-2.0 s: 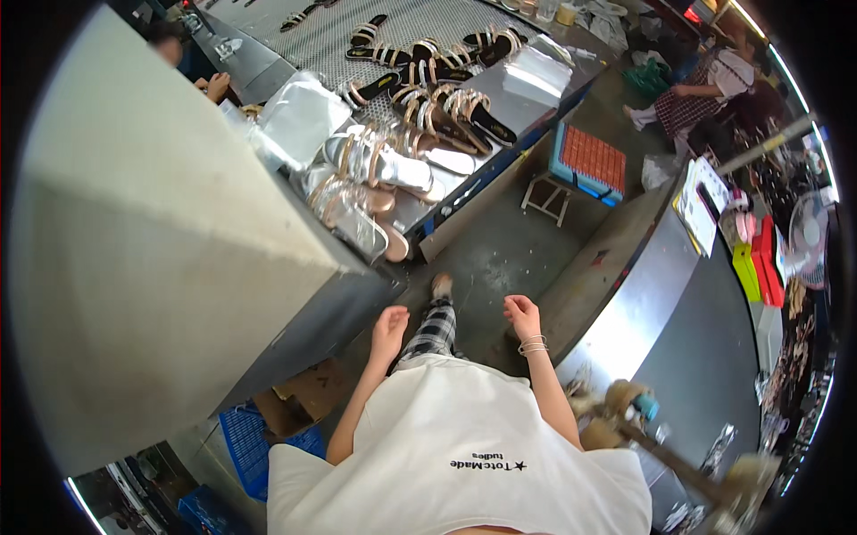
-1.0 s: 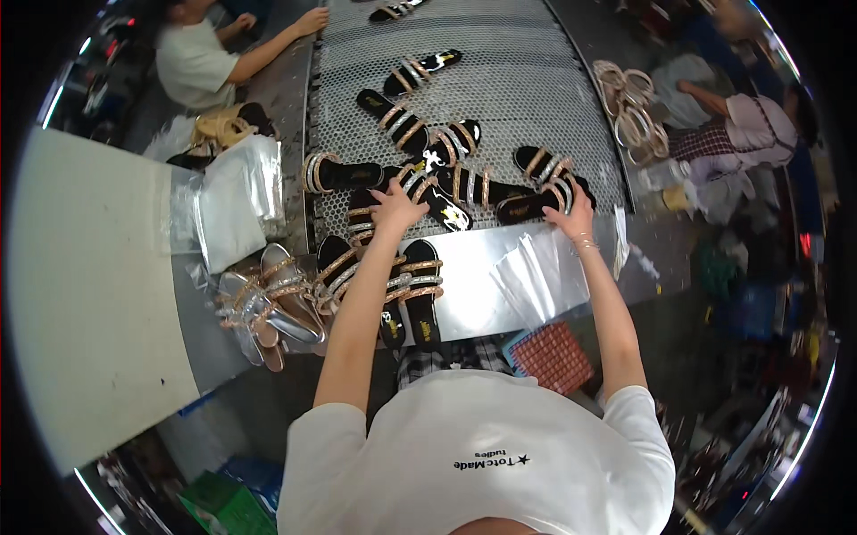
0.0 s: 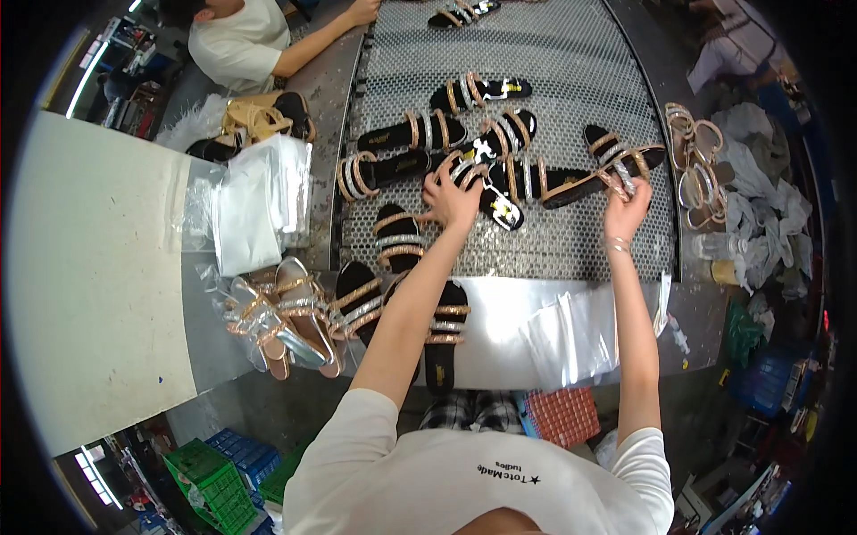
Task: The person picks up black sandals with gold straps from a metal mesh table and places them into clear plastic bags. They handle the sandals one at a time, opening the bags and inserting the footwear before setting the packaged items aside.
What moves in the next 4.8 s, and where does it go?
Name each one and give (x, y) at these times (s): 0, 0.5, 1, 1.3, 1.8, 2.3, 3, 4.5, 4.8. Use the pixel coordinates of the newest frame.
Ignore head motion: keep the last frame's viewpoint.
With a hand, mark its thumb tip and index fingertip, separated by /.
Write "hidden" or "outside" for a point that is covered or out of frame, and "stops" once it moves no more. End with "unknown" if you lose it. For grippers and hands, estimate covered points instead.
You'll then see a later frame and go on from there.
black sandal in clear plastic bag: hidden hidden (494, 412) (494, 412) (494, 412) (469, 393) (483, 422) (493, 336) (491, 314)
black sandal with gold straps: (603, 177) (540, 394) (493, 337) (487, 366) stops
black sandal with gold straps: (485, 194) (492, 203) (468, 190) (464, 180) (450, 175) hidden hidden hidden hidden
left hand: (482, 186)/(448, 166) (456, 183)/(454, 189) (432, 175)/(427, 189) (434, 172)/(424, 188) (413, 174)/(410, 176) (381, 180)/(378, 154) (393, 289)/(398, 272) (422, 387)/(467, 325) (451, 410)/(456, 330)
right hand: (618, 181)/(629, 186) (549, 397)/(558, 394) (486, 334)/(496, 323) (493, 408)/(509, 403) (457, 443)/(465, 442) (466, 397)/(471, 395) (469, 428)/(473, 431) (519, 431)/(525, 405) (516, 417)/(542, 394)

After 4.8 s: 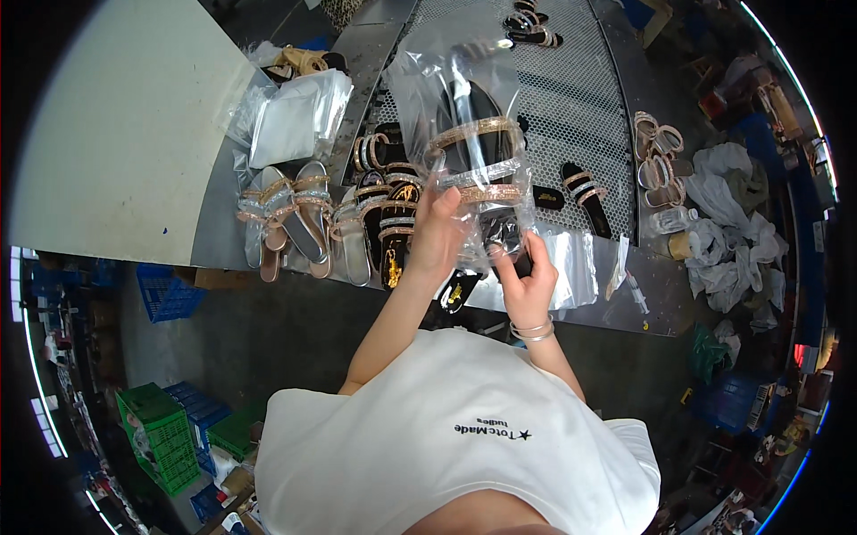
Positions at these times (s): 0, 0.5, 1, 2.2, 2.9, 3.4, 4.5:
black sandal in clear plastic bag: (479, 167) (481, 180) (504, 178) (422, 241) (435, 154) (424, 128) (483, 76)
black sandal with gold straps: (585, 198) (585, 198) (585, 198) (566, 172) (541, 149) (538, 108) (594, 117)
black sandal with gold straps: (542, 197) (542, 197) (542, 197) (542, 197) (504, 178) (521, 155) (521, 155)
left hand: (453, 190)/(457, 163) (481, 216)/(460, 166) (434, 168)/(470, 155) (416, 244)/(413, 238) (443, 155)/(431, 158) (424, 133)/(423, 131) (474, 72)/(484, 70)
right hand: (496, 250)/(517, 231) (483, 243)/(503, 225) (497, 250)/(520, 236) (569, 194)/(576, 179) (503, 182)/(504, 164) (539, 134)/(555, 108) (577, 149)/(603, 135)

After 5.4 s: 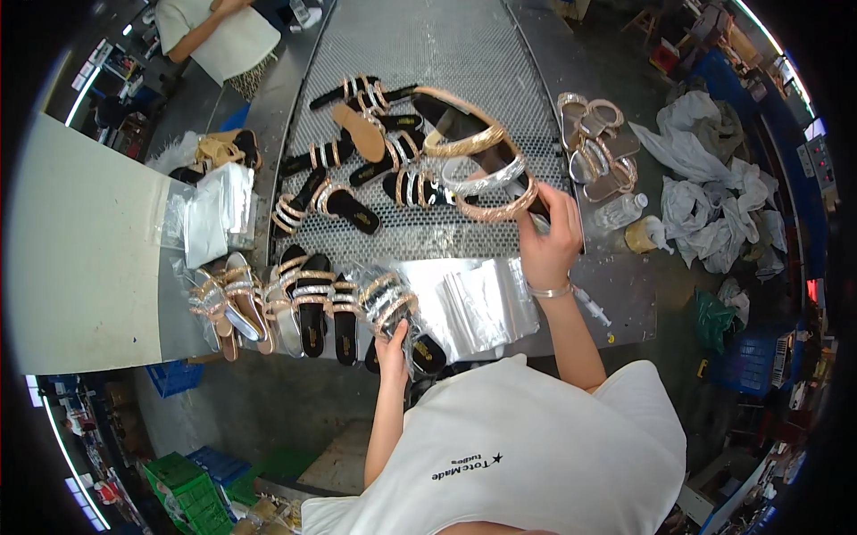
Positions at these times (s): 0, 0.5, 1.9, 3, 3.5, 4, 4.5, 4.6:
black sandal in clear plastic bag: (395, 314) (406, 317) (531, 286) (528, 288) (528, 288) (522, 286) (441, 353) (424, 363)
black sandal with gold straps: (479, 154) (520, 264) (568, 274) (568, 274) (565, 268) (564, 261) (362, 319) (330, 355)
plastic syringe: (592, 306) (592, 306) hidden (617, 278) stops
left hand: (404, 321)/(394, 309) (410, 325)/(406, 315) (495, 309)/(483, 298) (509, 313)/(498, 291) unknown
right hand: (517, 201)/(538, 182) (517, 296)/(524, 286) (536, 313)/(544, 300) (616, 283)/(623, 277) (546, 304)/(566, 287) (549, 289)/(550, 280) (430, 340)/(409, 324) (428, 330)/(408, 308)

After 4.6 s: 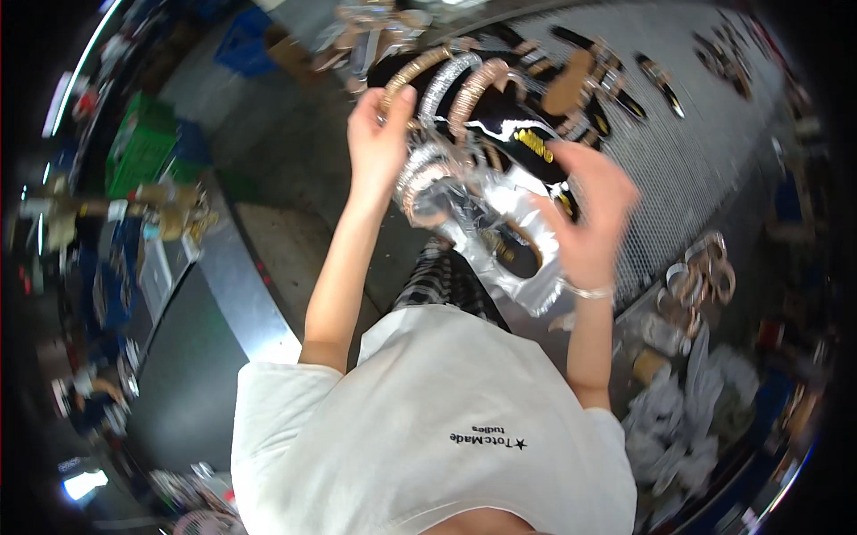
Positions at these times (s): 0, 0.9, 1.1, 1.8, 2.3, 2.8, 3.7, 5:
black sandal in clear plastic bag: (475, 221) (305, 214) (189, 308) (201, 344) (201, 344) hidden hidden hidden
black sandal with gold straps: (469, 107) (209, 202) (172, 283) hidden hidden hidden hidden hidden
black sandal with gold straps: hidden hidden hidden (558, 171) (560, 160) (591, 152) (594, 325) (595, 324)
black sandal with gold straps: (514, 98) (514, 98) (514, 98) (514, 98) (505, 99) (558, 78) hidden hidden
left hand: (408, 94)/(409, 103) (186, 253)/(196, 246) (148, 355)/(149, 342) (489, 195)/(490, 182) (537, 101)/(512, 74) (578, 98)/(577, 80) (529, 262)/(530, 246) (485, 220)/(481, 216)
right hand: (554, 191)/(569, 158) (373, 202)/(365, 181) (446, 210)/(442, 201) (565, 209)/(578, 202) (560, 191)/(575, 179) (595, 177)/(608, 182) (589, 345)/(599, 347) (499, 238)/(513, 231)

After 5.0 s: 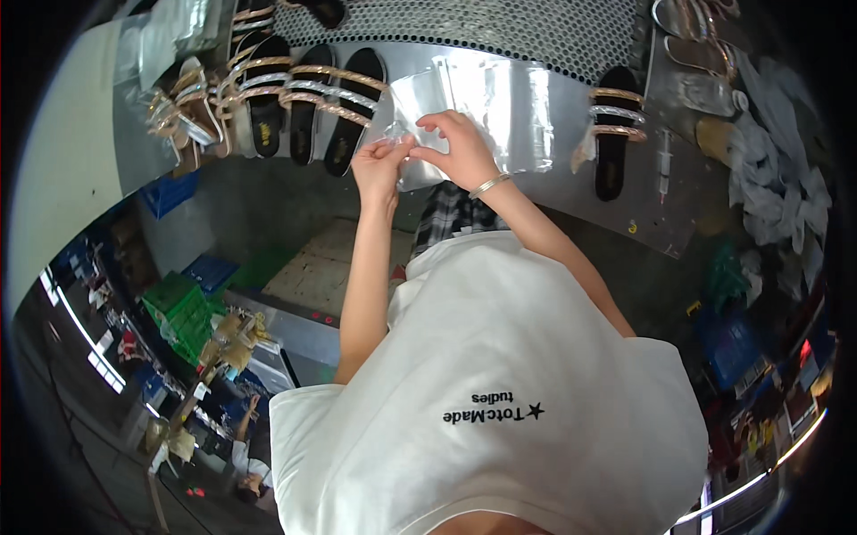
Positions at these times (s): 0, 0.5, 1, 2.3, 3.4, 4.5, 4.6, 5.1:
black sandal with gold straps: (615, 132) (615, 132) (615, 132) (435, 130) (341, 166) (392, 137) (378, 147) (300, 262)
black sandal with gold straps: hidden hidden hidden (356, 1) (401, 3) (331, 42) (299, 62) (251, 283)
clear plastic bag: (418, 120) (396, 134) (385, 135) (400, 111) (341, 155) (370, 116) (361, 133) (313, 254)
left hand: (404, 137)/(399, 137) (362, 139)/(370, 140) (314, 148)/(330, 166) (439, 146)/(437, 130) (297, 179)/(322, 156) (309, 168)/(287, 95) (286, 195)/(269, 115) (254, 354)/(240, 307)
right hand: (427, 143)/(434, 123) (467, 108)/(472, 98) (415, 129)/(421, 125) (465, 154)/(463, 131) outside outside outside (346, 8)/(343, 5)

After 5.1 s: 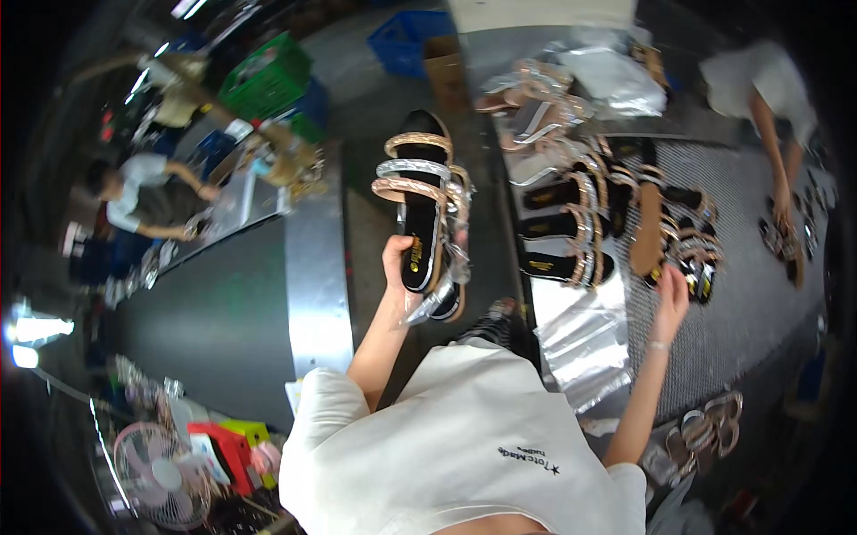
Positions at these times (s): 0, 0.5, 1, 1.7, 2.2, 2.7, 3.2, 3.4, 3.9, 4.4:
black sandal with gold straps: (451, 247) (251, 280) (251, 280) (251, 280) (251, 280) (251, 280) hidden hidden hidden hidden
black sandal with gold straps: (422, 198) (251, 304) (251, 304) (251, 304) (251, 304) (251, 304) hidden hidden hidden hidden
black sandal with gold straps and tan sole: (647, 230) (647, 230) (643, 225) (731, 233) (731, 233) hidden hidden hidden hidden hidden
black sandal with gold straps: (618, 149) (618, 149) (618, 149) (618, 149) (620, 168) (727, 278) (611, 441) (605, 448) stops
clear plastic bag: (451, 254) (250, 274) (250, 274) (250, 274) (250, 274) (250, 274) hidden hidden hidden hidden
clear plastic bag: hidden hidden (590, 331) (585, 299) (589, 295) (590, 285) (582, 301) (582, 316) (588, 317) (598, 298)
left hand: (406, 236)/(448, 214) (247, 250)/(270, 227) (602, 320)/(615, 308) (571, 289)/(572, 290) (572, 283)/(575, 287) (572, 284)/(572, 258) (589, 309)/(603, 292) (579, 324)/(586, 313) (585, 287)/(587, 302) (582, 272)/(583, 303)
right hand: (667, 276)/(665, 269) (658, 297)/(662, 298) (629, 247)/(648, 257) (679, 196)/(690, 191) (622, 170)/(624, 175) (727, 307)/(724, 305) (616, 448)/(609, 446) (604, 455)/(599, 457) (591, 333)/(599, 326) (604, 327)/(605, 328)

